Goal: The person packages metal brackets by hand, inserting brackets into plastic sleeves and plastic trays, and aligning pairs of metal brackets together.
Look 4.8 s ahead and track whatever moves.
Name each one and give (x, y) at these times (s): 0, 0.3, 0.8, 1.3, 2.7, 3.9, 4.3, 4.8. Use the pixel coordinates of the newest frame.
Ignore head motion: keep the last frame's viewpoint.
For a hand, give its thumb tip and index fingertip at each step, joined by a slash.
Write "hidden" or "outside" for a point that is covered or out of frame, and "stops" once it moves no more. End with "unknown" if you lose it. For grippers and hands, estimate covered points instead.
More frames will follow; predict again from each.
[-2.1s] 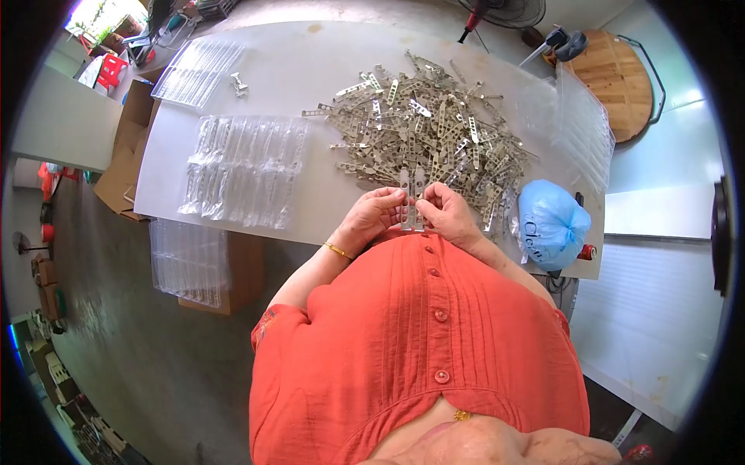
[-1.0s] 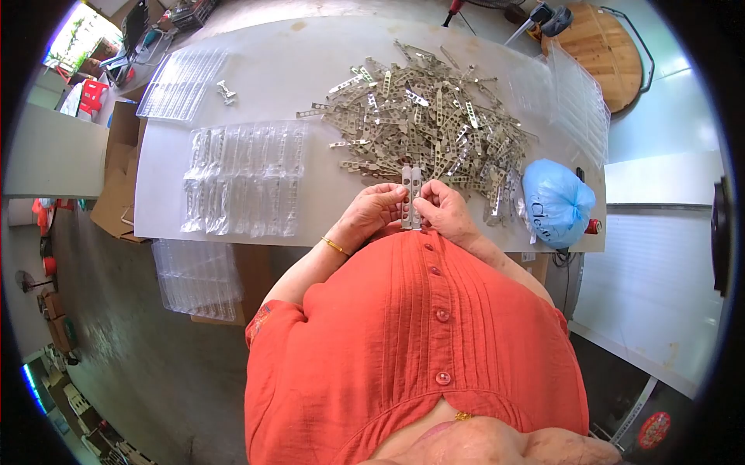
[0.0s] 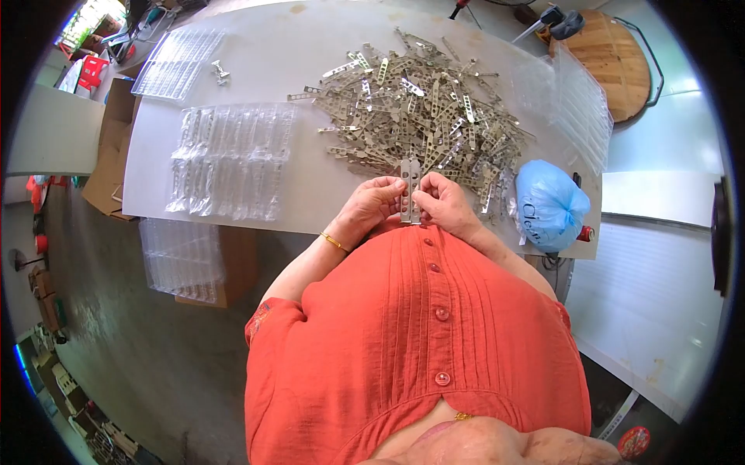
perforated metal bracket: (405, 191) (392, 188) (368, 185) (379, 189) (375, 189) (394, 194) (405, 188) (383, 182)
perforated metal bracket: (416, 191) (402, 188) (377, 185) (390, 190) (386, 189) (410, 188) (422, 186) (399, 179)
left hand: (400, 181)/(405, 185) (387, 178)/(392, 181) (363, 177)/(369, 178) (375, 181)/(380, 183) (369, 180)/(374, 182) (392, 185)/(390, 185) (402, 181)/(401, 177) (379, 171)/(381, 168)
right hand: (416, 194)/(421, 197) (403, 190)/(408, 194) (377, 187)/(383, 189) (390, 195)/(395, 197) (386, 192)/(392, 195) (410, 191)/(415, 192) (422, 188)/(427, 190) (399, 182)/(404, 185)

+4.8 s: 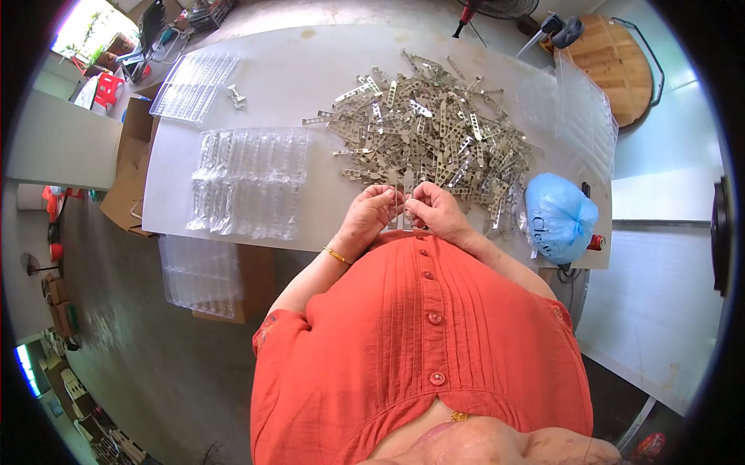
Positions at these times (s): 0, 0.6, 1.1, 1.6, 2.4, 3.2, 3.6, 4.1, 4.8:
perforated metal bracket: (395, 202) (373, 201) (389, 209) hidden hidden hidden hidden hidden hidden
perforated metal bracket: (409, 199) (381, 200) (400, 207) (430, 214) (408, 187) (397, 203) (418, 210) hidden hidden
left hand: (391, 191)/(392, 189) (369, 191)/(371, 188) (394, 196)/(394, 195) (422, 203)/(420, 205) (398, 195)/(399, 202) (389, 211)/(383, 207) (413, 216)/(409, 209) (424, 212)/(422, 211) (405, 209)/(405, 212)
right hand: (409, 202)/(414, 204) (384, 202)/(386, 206) (397, 206)/(398, 208) (427, 200)/(424, 196) (413, 179)/(413, 173) (397, 190)/(400, 184) (416, 197)/(420, 194) (419, 198)/(423, 194) (440, 194)/(445, 187)

